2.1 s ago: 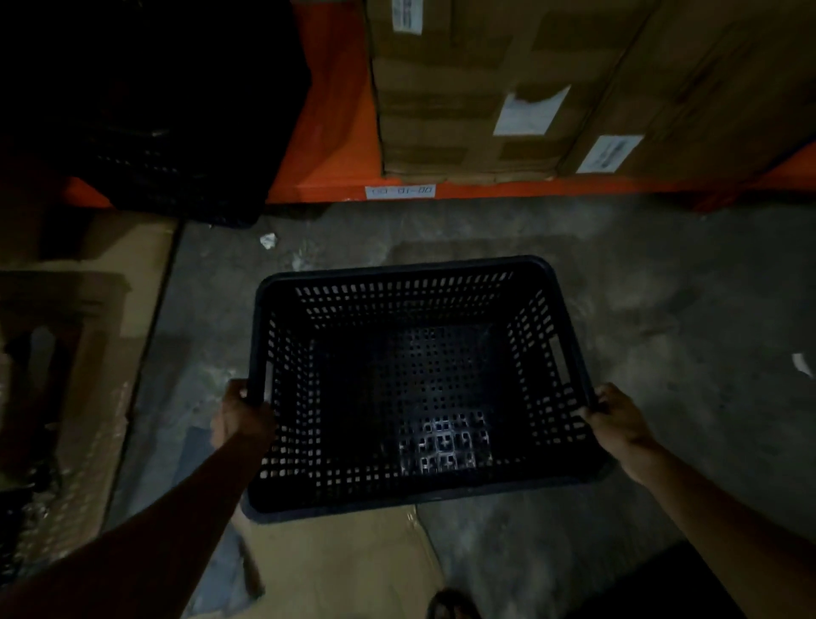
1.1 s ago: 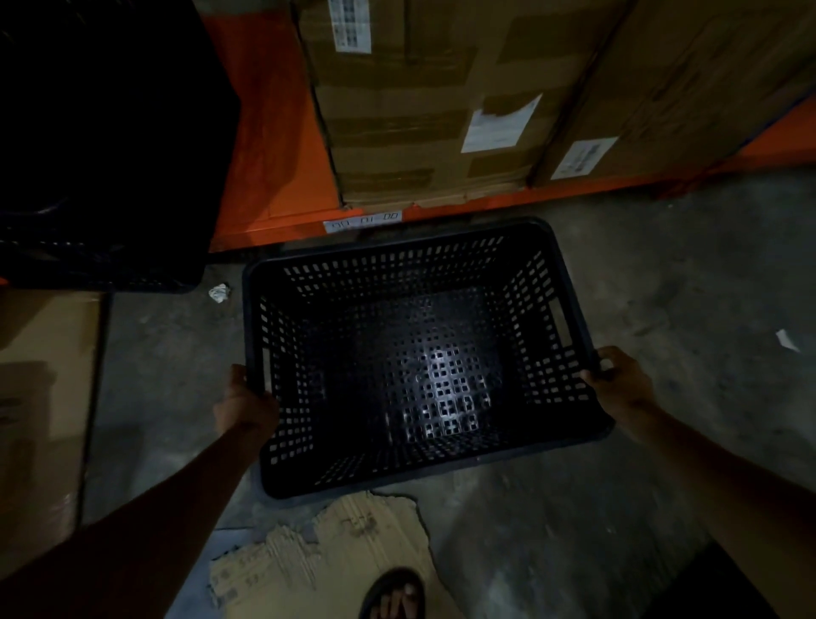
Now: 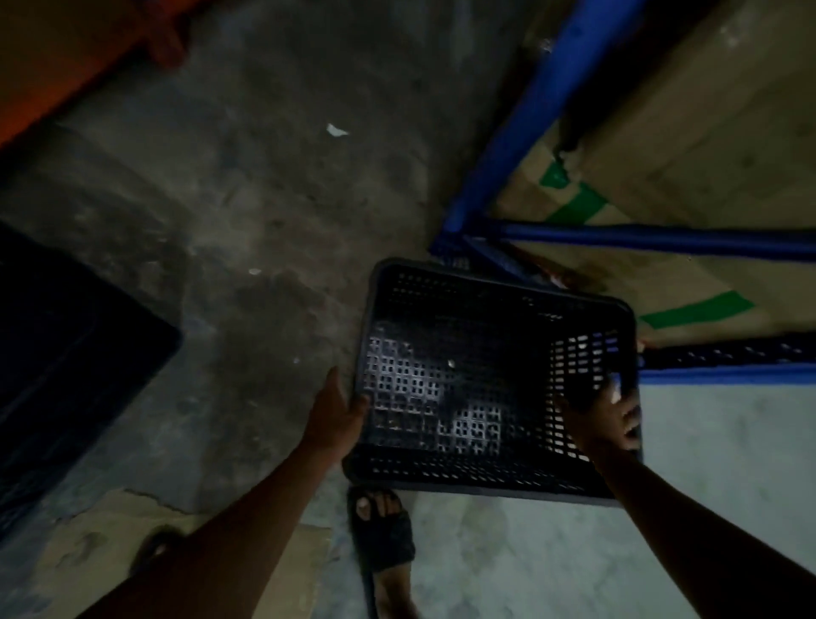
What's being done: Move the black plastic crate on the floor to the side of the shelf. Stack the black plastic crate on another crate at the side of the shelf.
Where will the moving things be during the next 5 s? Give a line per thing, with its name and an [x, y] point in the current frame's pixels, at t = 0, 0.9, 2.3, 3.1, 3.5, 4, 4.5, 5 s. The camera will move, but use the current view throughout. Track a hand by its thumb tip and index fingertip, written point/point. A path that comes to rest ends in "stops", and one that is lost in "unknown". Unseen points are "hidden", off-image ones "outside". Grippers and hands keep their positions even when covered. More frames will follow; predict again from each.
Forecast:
black plastic crate: [491, 380] [430, 327] outside outside outside outside stops
left hand: [363, 396]/[334, 369] [194, 326]/[161, 327] outside outside outside unknown
right hand: [551, 398]/[608, 377] [662, 363]/[665, 350] outside outside outside outside unknown

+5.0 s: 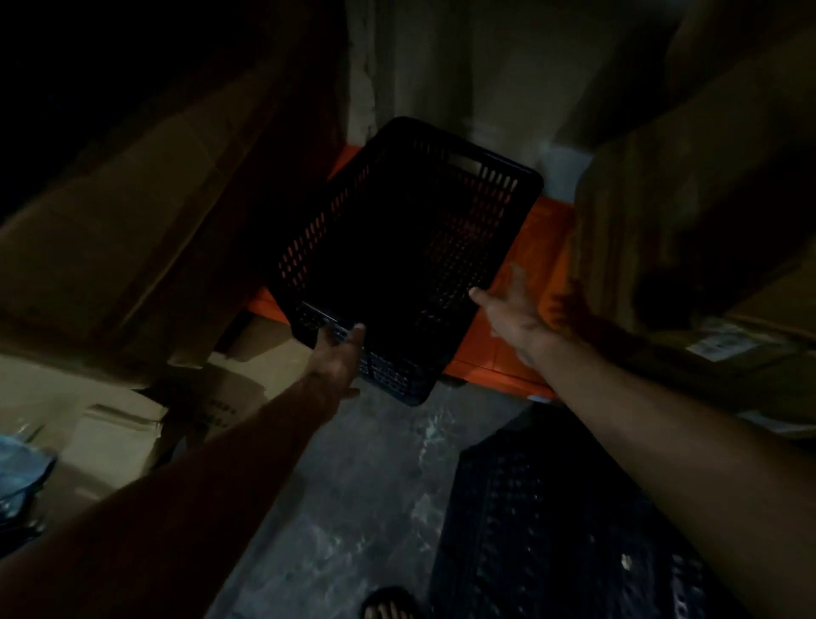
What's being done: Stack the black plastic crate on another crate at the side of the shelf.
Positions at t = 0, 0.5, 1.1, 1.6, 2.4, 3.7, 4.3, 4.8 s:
black plastic crate: [402, 255] [403, 260] [354, 286] [255, 337] hidden outside outside outside
left hand: [362, 325]/[344, 325] [368, 334]/[351, 324] [248, 424]/[251, 380] unknown
right hand: [467, 287]/[504, 260] [463, 300]/[472, 283] [457, 363]/[454, 321] unknown

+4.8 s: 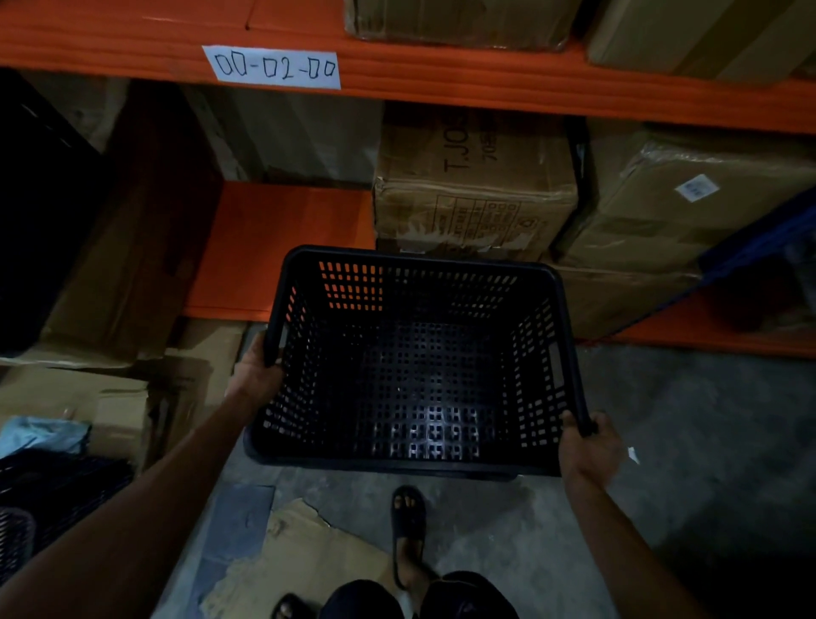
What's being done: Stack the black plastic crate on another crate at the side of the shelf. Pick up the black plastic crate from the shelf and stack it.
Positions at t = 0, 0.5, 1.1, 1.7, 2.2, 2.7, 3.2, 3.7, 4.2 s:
black plastic crate: [418, 364] [415, 374] [420, 375] [418, 372] [408, 450] stops
black plastic crate: [38, 211] [38, 211] [38, 211] [38, 211] [38, 211] [38, 211] [38, 211] [52, 243] [38, 278]
left hand: [282, 369]/[277, 336] [278, 376]/[269, 340] [286, 390]/[265, 354] [294, 389]/[255, 337] [76, 439]/[65, 408] outside outside outside outside
right hand: [564, 415]/[570, 422] [562, 438]/[576, 443] [565, 437]/[579, 436] [523, 426]/[555, 402] [230, 393]/[256, 358] outside outside outside outside

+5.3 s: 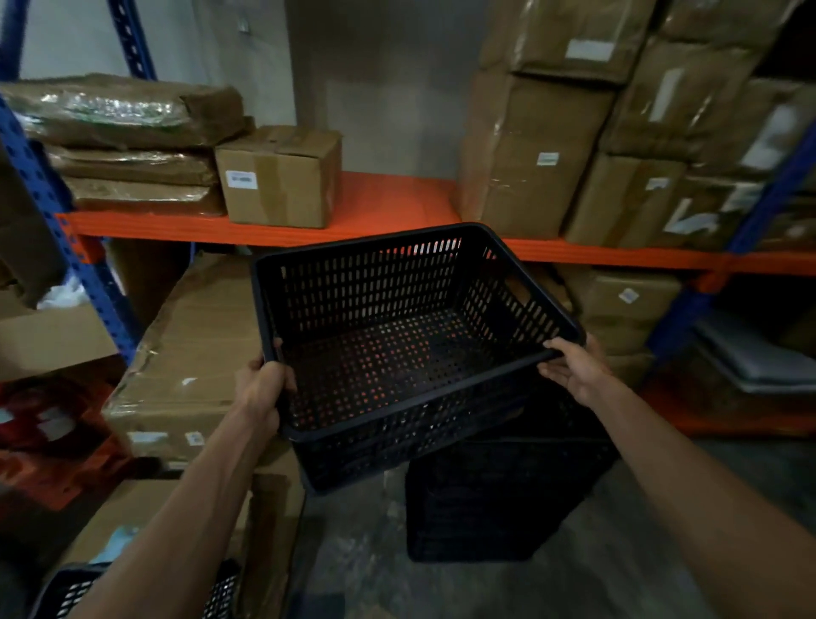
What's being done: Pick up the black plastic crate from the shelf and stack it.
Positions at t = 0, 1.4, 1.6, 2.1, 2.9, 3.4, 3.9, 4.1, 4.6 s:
black plastic crate: [408, 351] [521, 354] [519, 353] [525, 354] [519, 353] [519, 355] [518, 355] [520, 354] [488, 380]
left hand: [287, 390]/[294, 352] [472, 324]/[488, 323] [467, 318]/[482, 319] [465, 326]/[482, 327] [474, 321]/[461, 314] [473, 323]/[458, 310] [472, 324]/[455, 312] [474, 324]/[456, 304] [432, 310]/[408, 317]
right hand: [544, 347]/[578, 333] [673, 345]/[680, 345] [669, 349]/[674, 350] [674, 354]/[679, 356] [678, 351]/[669, 346] [682, 352]/[674, 346] [682, 352]/[675, 348] [675, 349]/[684, 336] [544, 303]/[536, 295]

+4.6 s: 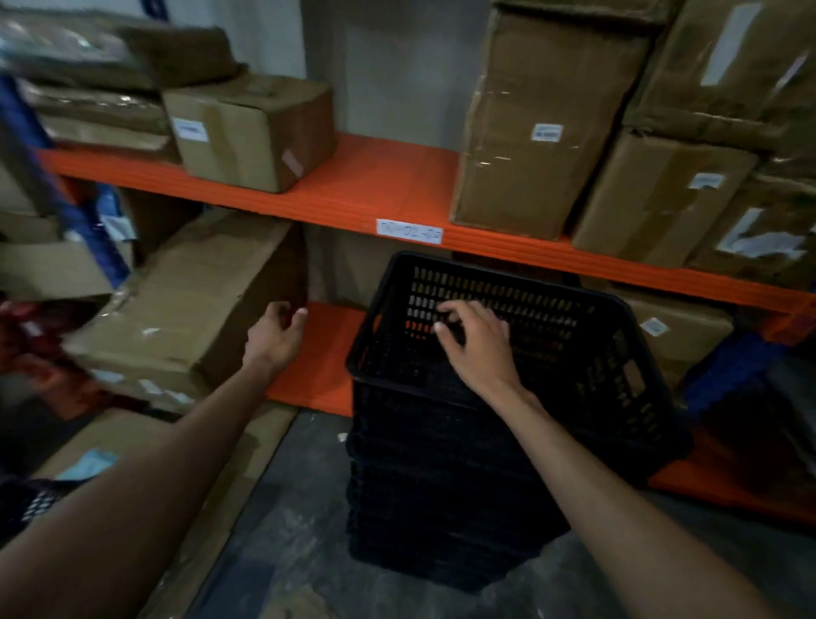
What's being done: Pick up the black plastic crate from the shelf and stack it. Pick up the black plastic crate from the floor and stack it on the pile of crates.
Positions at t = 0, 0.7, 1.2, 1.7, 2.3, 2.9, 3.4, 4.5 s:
black plastic crate: [28, 504] [28, 504] [28, 504] outside outside outside [163, 227] [536, 283]
left hand: [305, 308]/[291, 311] outside outside outside outside outside outside [355, 126]/[352, 144]
right hand: [440, 325]/[440, 312] outside/[16, 452] [2, 521]/[26, 488] [60, 523]/[60, 487] [63, 479]/[66, 468] [111, 351]/[129, 330] [346, 154]/[340, 147] [779, 242]/[774, 244]

